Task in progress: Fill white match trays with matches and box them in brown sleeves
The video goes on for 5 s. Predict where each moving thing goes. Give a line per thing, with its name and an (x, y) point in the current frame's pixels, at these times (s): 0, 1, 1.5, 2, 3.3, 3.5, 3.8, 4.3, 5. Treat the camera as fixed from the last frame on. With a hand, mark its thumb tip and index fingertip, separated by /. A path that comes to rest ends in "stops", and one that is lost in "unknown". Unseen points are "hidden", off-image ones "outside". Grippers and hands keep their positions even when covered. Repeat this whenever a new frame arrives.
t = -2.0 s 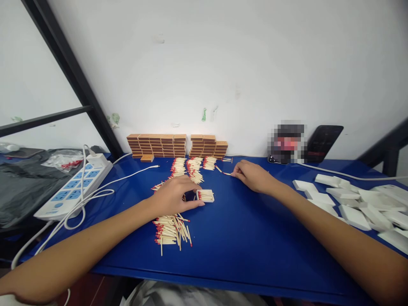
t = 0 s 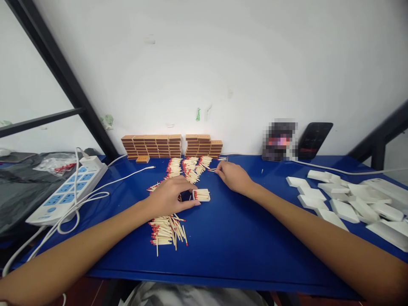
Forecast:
red-tipped wooden match: (213, 170) (207, 185) (202, 190) hidden hidden hidden hidden hidden hidden
red-tipped wooden match: hidden hidden hidden (202, 167) (212, 177) (210, 179) (209, 181) (200, 191) hidden
right hand: (217, 170)/(218, 173) (215, 183)/(214, 186) (208, 191)/(208, 193) (202, 169)/(203, 169) (214, 178)/(216, 180) (214, 179)/(216, 182) (214, 180)/(215, 184) (203, 191)/(204, 193) (214, 166)/(209, 164)

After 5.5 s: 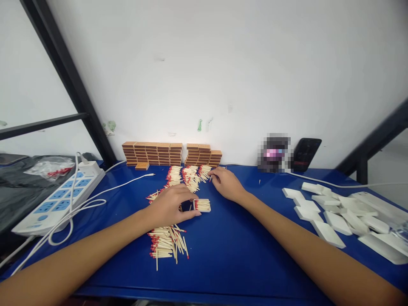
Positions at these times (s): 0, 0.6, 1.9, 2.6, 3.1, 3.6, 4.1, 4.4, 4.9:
red-tipped wooden match: hidden hidden (213, 179) (219, 180) stops
red-tipped wooden match: hidden hidden (213, 182) (220, 186) stops
right hand: (214, 176)/(209, 178) (208, 178)/(206, 180) (219, 180)/(220, 182) (226, 180)/(227, 183) (227, 182)/(227, 184) (229, 184)/(229, 187) (229, 185)/(231, 189) (229, 184)/(231, 189) (229, 181)/(230, 186)

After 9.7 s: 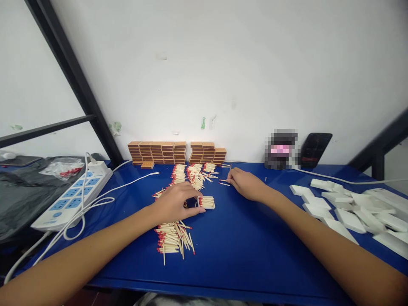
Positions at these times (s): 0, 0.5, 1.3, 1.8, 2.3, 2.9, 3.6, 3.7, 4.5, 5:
red-tipped wooden match: (224, 180) (219, 176) (207, 196) hidden hidden hidden hidden hidden hidden hidden
red-tipped wooden match: (225, 184) (225, 184) hidden hidden (223, 184) (215, 192) stops
red-tipped wooden match: hidden hidden hidden hidden hidden (208, 178) (214, 187) stops
right hand: (229, 179)/(230, 181) (225, 175)/(226, 179) (212, 197)/(213, 199) (209, 199)/(207, 204) (226, 184)/(228, 183) (212, 180)/(214, 182) (220, 184)/(223, 187) (220, 185)/(223, 189) (215, 188)/(218, 189) (219, 186)/(220, 186)

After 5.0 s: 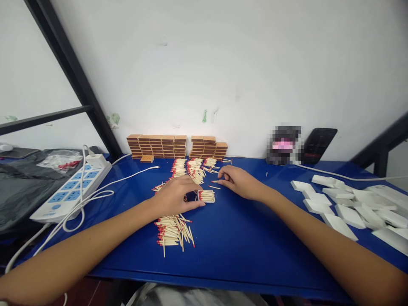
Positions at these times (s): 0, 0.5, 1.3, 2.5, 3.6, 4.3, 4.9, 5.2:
red-tipped wooden match: (216, 181) (212, 181) (207, 190) hidden hidden hidden hidden hidden
right hand: (220, 181)/(221, 180) (216, 180)/(219, 183) (211, 192)/(212, 194) (219, 177)/(221, 181) (219, 187)/(223, 189) (218, 187)/(223, 190) (216, 187)/(219, 189) (215, 185)/(218, 188)

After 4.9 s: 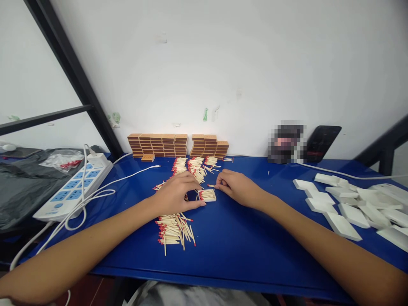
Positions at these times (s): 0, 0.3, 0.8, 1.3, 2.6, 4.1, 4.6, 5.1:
red-tipped wooden match: hidden hidden hidden (211, 171) (209, 175) (206, 191) stops
right hand: (217, 186)/(220, 188) (216, 184)/(219, 187) (217, 174)/(219, 176) (215, 171)/(216, 172) (214, 174)/(211, 174) (213, 190)/(213, 193) stops

